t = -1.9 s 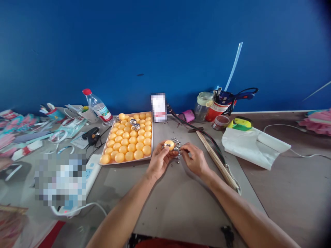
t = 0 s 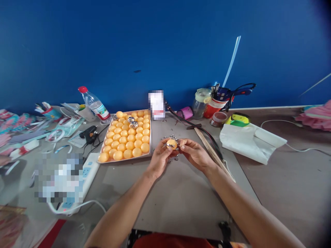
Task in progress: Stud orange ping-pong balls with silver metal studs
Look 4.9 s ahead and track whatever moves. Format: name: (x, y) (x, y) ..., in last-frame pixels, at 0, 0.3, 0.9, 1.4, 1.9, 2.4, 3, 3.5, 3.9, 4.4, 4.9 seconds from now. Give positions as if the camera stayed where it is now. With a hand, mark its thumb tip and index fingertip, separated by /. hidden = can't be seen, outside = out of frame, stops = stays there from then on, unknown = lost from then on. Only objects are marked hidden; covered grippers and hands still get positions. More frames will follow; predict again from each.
right hand: (182, 147)/(183, 148) (180, 147)/(181, 148) (179, 148)/(180, 150) (180, 147)/(181, 147) (183, 147)/(183, 147) (180, 148)/(181, 150) (179, 149)/(180, 150) (178, 148)/(180, 150) (177, 149)/(179, 150) (184, 145)/(183, 145) (187, 151)/(182, 151)

